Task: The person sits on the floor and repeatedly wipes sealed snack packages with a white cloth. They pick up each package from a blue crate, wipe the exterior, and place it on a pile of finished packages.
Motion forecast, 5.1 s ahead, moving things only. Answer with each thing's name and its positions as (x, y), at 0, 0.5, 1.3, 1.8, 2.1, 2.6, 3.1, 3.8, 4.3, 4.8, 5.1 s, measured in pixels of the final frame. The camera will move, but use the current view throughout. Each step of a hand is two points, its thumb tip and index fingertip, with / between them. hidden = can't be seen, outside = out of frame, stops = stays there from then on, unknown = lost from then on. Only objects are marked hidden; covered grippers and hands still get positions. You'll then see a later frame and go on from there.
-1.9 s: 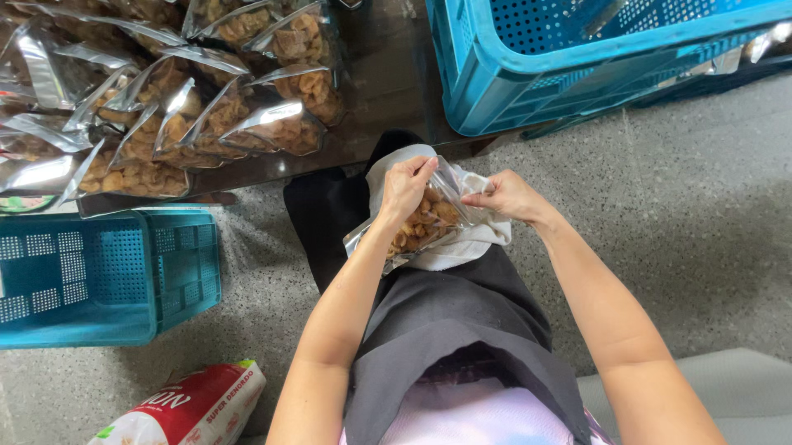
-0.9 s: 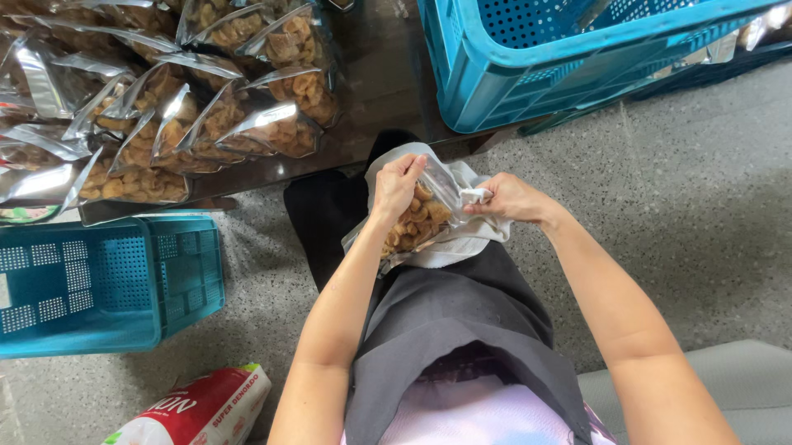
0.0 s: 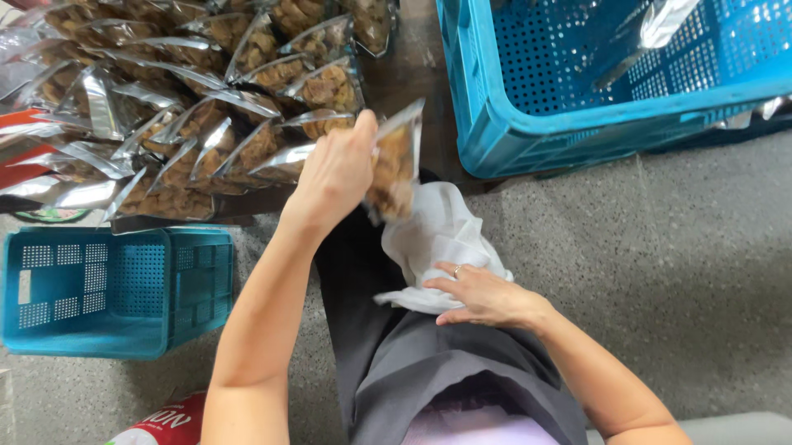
white cloth: (439, 247) (444, 237) (444, 237) (444, 237) (437, 251) (522, 233) (419, 242) (490, 241) (473, 254) (457, 248) (458, 251)
clear and silver snack pouch: (392, 167) (385, 24) (388, 54) stops
clear and silver snack pouch: (646, 35) (646, 35) outside (364, 204) (346, 232) (394, 233) (403, 236) (413, 240) (417, 238) (399, 269) (405, 259)
left hand: (365, 150)/(365, 141) outside outside (312, 260)/(333, 195) (315, 263)/(327, 231) (350, 255)/(369, 229) (374, 260)/(380, 246) (370, 249)/(379, 238) (367, 247)/(373, 236) (374, 287)/(388, 285) (381, 275)/(382, 277)
right hand: (436, 326)/(422, 283) (703, 1)/(702, 13) outside (345, 284)/(338, 266) (407, 309)/(401, 286) (630, 227)/(593, 206) (387, 293)/(364, 259) (491, 265)/(475, 240) (489, 213)/(486, 201) (430, 291)/(407, 263) (423, 227)/(414, 211)

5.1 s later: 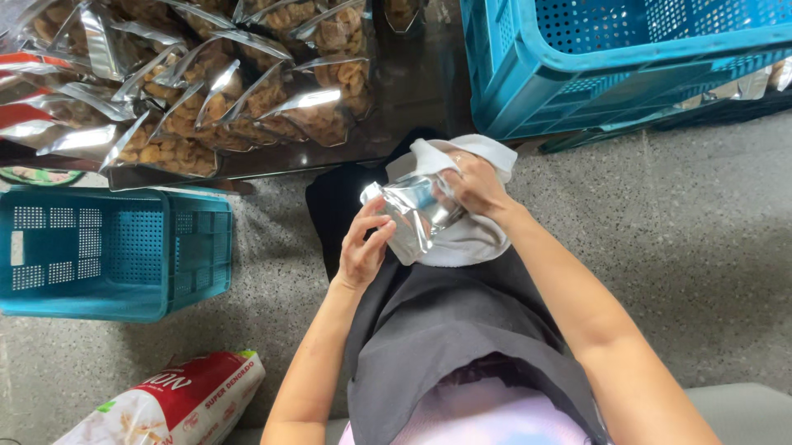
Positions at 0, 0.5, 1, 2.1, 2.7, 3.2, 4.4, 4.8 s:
white cloth: (468, 204) (452, 197) (453, 196) (440, 192) (443, 178) (500, 194) (476, 215) (474, 221)
clear and silver snack pouch: (415, 213) (391, 202) (405, 209) (406, 242) (420, 226) (438, 236) (436, 224) (433, 224)
left hand: (392, 225)/(394, 225) (400, 211)/(396, 215) (392, 205)/(392, 206) (395, 238)/(395, 241) (389, 234)/(392, 235) (460, 210)/(479, 201) (445, 179)/(445, 170) (438, 175)/(436, 173)
right hand: (434, 178)/(424, 163) (433, 236)/(412, 200) (458, 214)/(449, 192) (416, 236)/(403, 215) (456, 184)/(453, 194) (533, 191)/(514, 185) (470, 185)/(467, 183) (487, 215)/(475, 206)

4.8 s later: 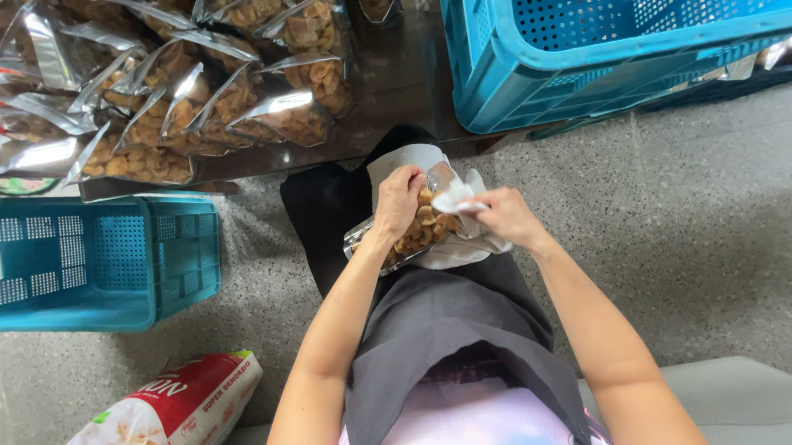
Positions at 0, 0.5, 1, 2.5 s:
white cloth: (460, 220) (500, 200) (476, 205) (461, 216)
left hand: (422, 175)/(420, 173) (458, 167)/(439, 160) (460, 171)/(447, 169) (460, 171)/(448, 161)
right hand: (474, 214)/(461, 205) (573, 166)/(541, 159) (479, 186)/(480, 168) (466, 196)/(468, 178)

